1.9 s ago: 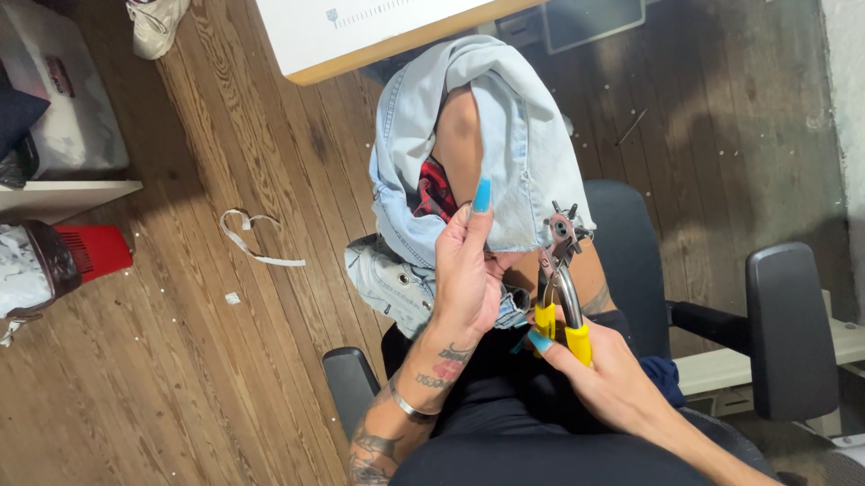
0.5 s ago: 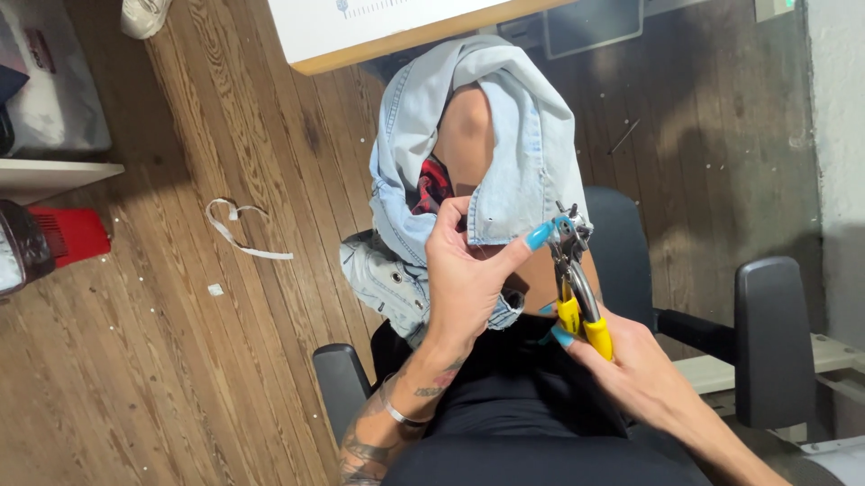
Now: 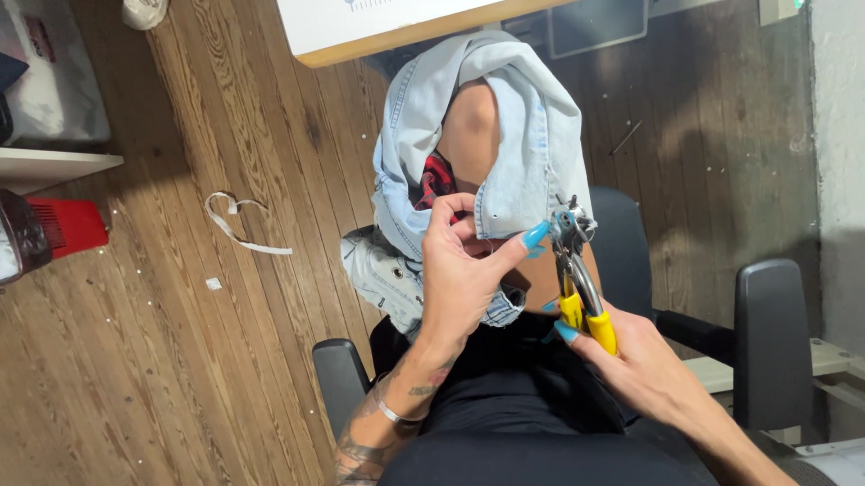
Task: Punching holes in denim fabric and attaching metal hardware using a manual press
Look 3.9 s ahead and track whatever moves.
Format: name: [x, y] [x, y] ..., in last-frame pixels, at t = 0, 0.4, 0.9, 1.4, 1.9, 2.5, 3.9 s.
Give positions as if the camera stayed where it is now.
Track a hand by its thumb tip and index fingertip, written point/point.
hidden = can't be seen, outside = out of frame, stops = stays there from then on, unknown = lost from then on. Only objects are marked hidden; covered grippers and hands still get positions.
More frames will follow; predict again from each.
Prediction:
light blue denim garment: [470, 171] [470, 173] [470, 171] [470, 172] [472, 170] [474, 172] [459, 200]
left hand: [536, 238]/[489, 214] [532, 244]/[490, 214] [530, 240]/[490, 215] [533, 240]/[490, 215] [534, 240]/[490, 216] [536, 240]/[492, 215] [603, 337]/[576, 333]
right hand: [567, 334]/[556, 317] [566, 334]/[549, 325] [568, 333]/[549, 329] [562, 333]/[553, 332] [566, 333]/[551, 343] [563, 334]/[554, 337] [510, 453]/[517, 437]

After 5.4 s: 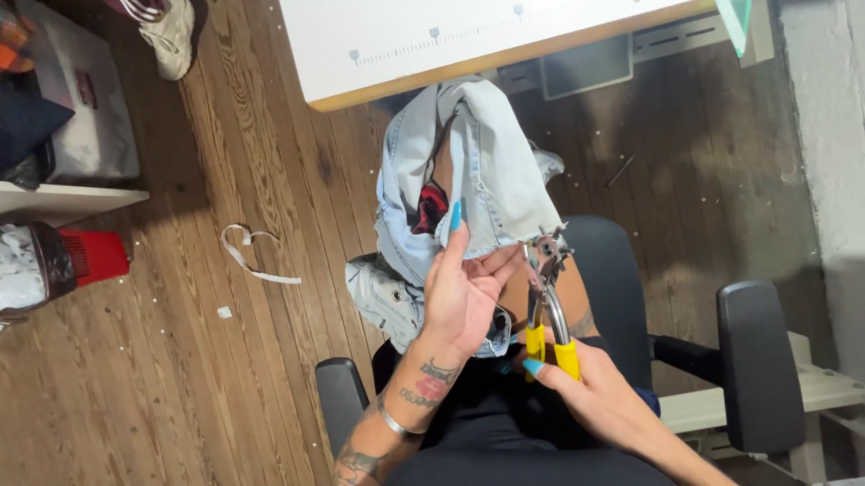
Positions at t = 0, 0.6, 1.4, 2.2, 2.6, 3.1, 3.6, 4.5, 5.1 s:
yellow-handled rotary punch pliers: [546, 302] [561, 289] [559, 276] [554, 277] [553, 277] [557, 275] [553, 283] [563, 285] [562, 264]
light blue denim garment: [457, 209] [444, 207] [441, 208] [437, 211] [437, 210] [440, 210] [444, 219] [451, 209] [457, 220]
left hand: [463, 227]/[479, 227] [460, 229]/[476, 233] [465, 229]/[479, 248] [463, 230]/[485, 243] [463, 231]/[476, 245] [465, 231]/[493, 236] [582, 320]/[561, 267] [499, 237]/[529, 256] [495, 214]/[510, 233]
right hand: [534, 364]/[519, 361] [555, 350]/[538, 340] [554, 338]/[537, 329] [551, 337]/[531, 319] [550, 339]/[534, 318] [534, 328]/[527, 320] [528, 336]/[551, 352] [544, 354]/[532, 350] [528, 320]/[511, 300]

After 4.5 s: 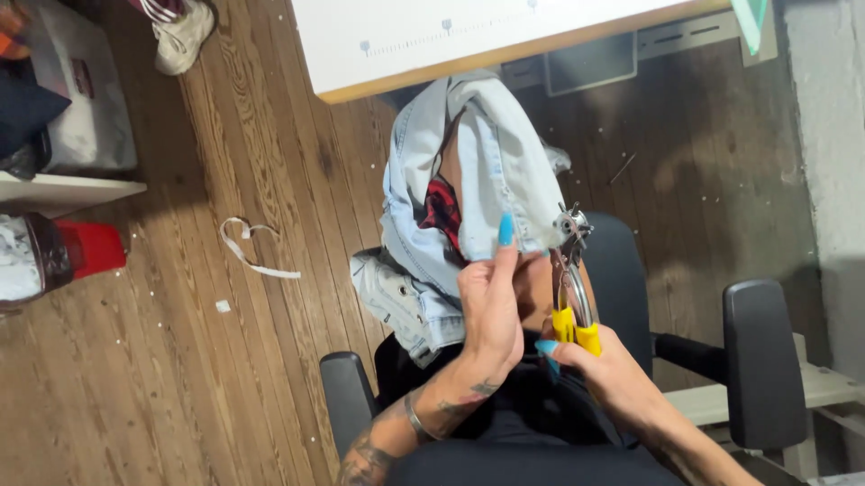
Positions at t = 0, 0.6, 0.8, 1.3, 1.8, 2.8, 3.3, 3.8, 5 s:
yellow-handled rotary punch pliers: [572, 286] [574, 264] [725, 199] [624, 219] [754, 242] [558, 312] [553, 273] stops
light blue denim garment: [462, 209] [471, 220] [487, 218] [469, 220] [464, 211] [461, 215] [453, 198] stops
left hand: [512, 237]/[541, 257] [509, 214]/[525, 233] [534, 195]/[557, 197] [477, 248]/[497, 237] [474, 232]/[493, 207] [490, 247]/[501, 235] [491, 242]/[503, 235] [461, 239]/[478, 263] [463, 243]/[477, 255]
right hand: [554, 355]/[541, 351] [541, 321]/[522, 300] [626, 271]/[605, 234] [567, 246]/[622, 218] [679, 142]/[727, 156] [541, 381]/[531, 356] [550, 344]/[531, 326] [545, 338]/[529, 327] [546, 332]/[530, 337]

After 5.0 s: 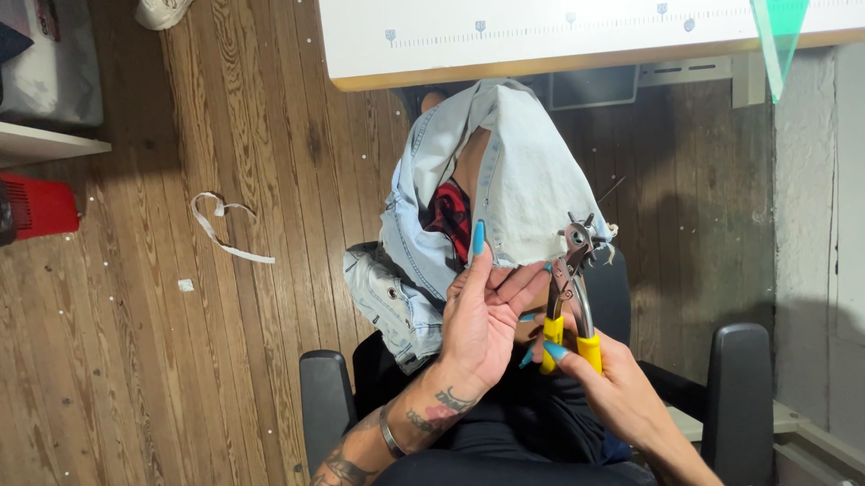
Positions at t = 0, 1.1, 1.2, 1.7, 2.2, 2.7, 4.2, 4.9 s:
yellow-handled rotary punch pliers: [570, 294] [574, 296] [575, 294] [582, 291] [587, 300] [599, 303] [580, 309] [589, 299]
left hand: [484, 252]/[498, 267] [484, 253]/[504, 263] [486, 254]/[507, 271] [601, 328]/[592, 289] [603, 328]/[598, 299] [614, 324]/[605, 293] [524, 257]/[528, 237] [517, 253]/[535, 241]
right hand: [557, 352]/[538, 355] [547, 347]/[541, 325] [544, 344]/[543, 326] [569, 345]/[566, 350] [582, 361]/[580, 370] [568, 371]/[565, 373] [567, 371]/[548, 351] [574, 355]/[559, 346]

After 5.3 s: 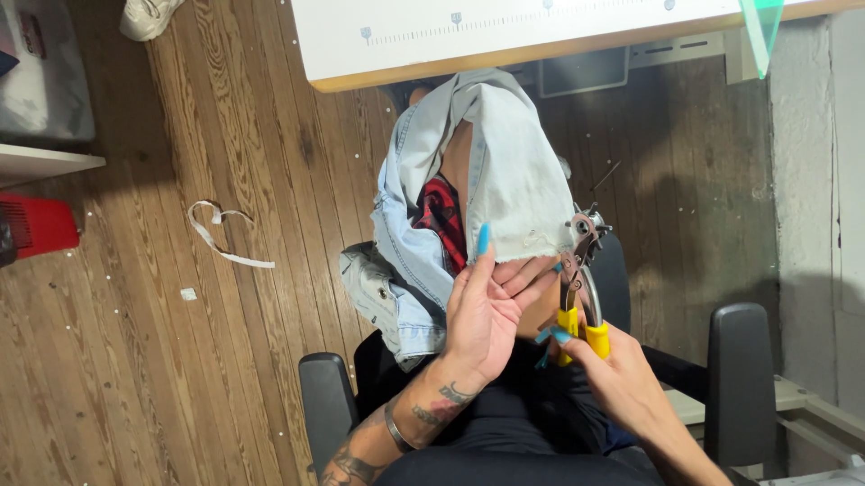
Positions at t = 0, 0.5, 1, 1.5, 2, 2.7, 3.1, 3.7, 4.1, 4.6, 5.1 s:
yellow-handled rotary punch pliers: [580, 288] [578, 287] [580, 286] [578, 285] [579, 285] [577, 286] [578, 287] [580, 288] [577, 288] [578, 297] [560, 300]
left hand: [489, 249]/[519, 254] [492, 251]/[518, 245] [492, 254]/[514, 250] [492, 254]/[511, 252] [491, 253]/[513, 250] [493, 252]/[512, 254] [493, 253]/[512, 255] [500, 258]/[523, 254] [498, 249]/[514, 251] [484, 251]/[498, 236] [490, 251]/[500, 262]
right hand: [564, 341]/[554, 358] [566, 344]/[555, 341] [567, 345]/[561, 339] [563, 344]/[567, 348] [565, 344]/[569, 348] [566, 343]/[571, 350] [565, 342]/[569, 348] [552, 334]/[553, 340] [558, 342]/[544, 338] [565, 354]/[546, 335] [547, 360]/[526, 351]

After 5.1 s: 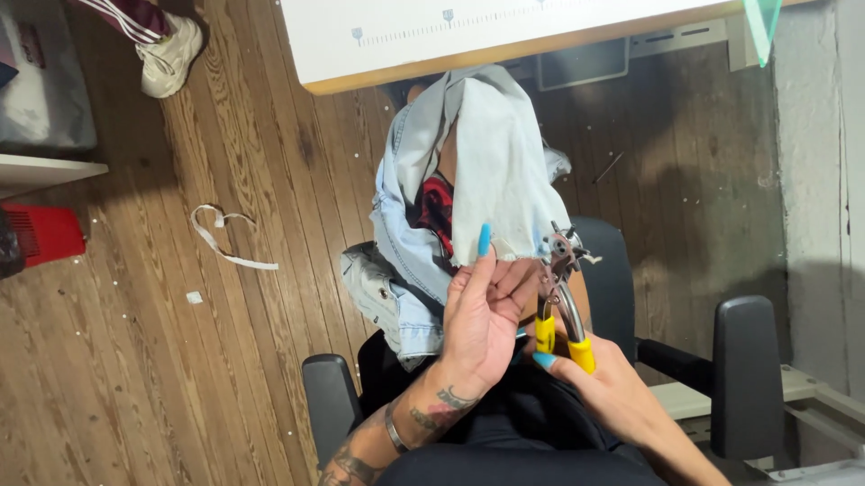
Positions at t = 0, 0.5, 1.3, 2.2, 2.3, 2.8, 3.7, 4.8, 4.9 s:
yellow-handled rotary punch pliers: [560, 298] [564, 287] [565, 287] [572, 291] [574, 288] [567, 294] [573, 291] [557, 301] [560, 299]
light blue denim garment: [459, 208] [458, 208] [456, 207] [460, 209] [462, 206] [461, 211] [455, 208] [441, 212] [443, 209]
left hand: [487, 251]/[498, 261] [488, 250]/[519, 249] [491, 251]/[518, 242] [498, 257]/[525, 246] [496, 256]/[522, 253] [501, 249]/[512, 228] [490, 241]/[511, 228] [522, 260]/[521, 246] [525, 267]/[516, 262]
right hand: [548, 359]/[526, 349] [555, 346]/[534, 336] [555, 346]/[538, 338] [546, 347]/[541, 339] [548, 346]/[543, 343] [547, 355]/[525, 342] [561, 346]/[549, 344] [548, 354]/[524, 330] [555, 356]/[526, 329]

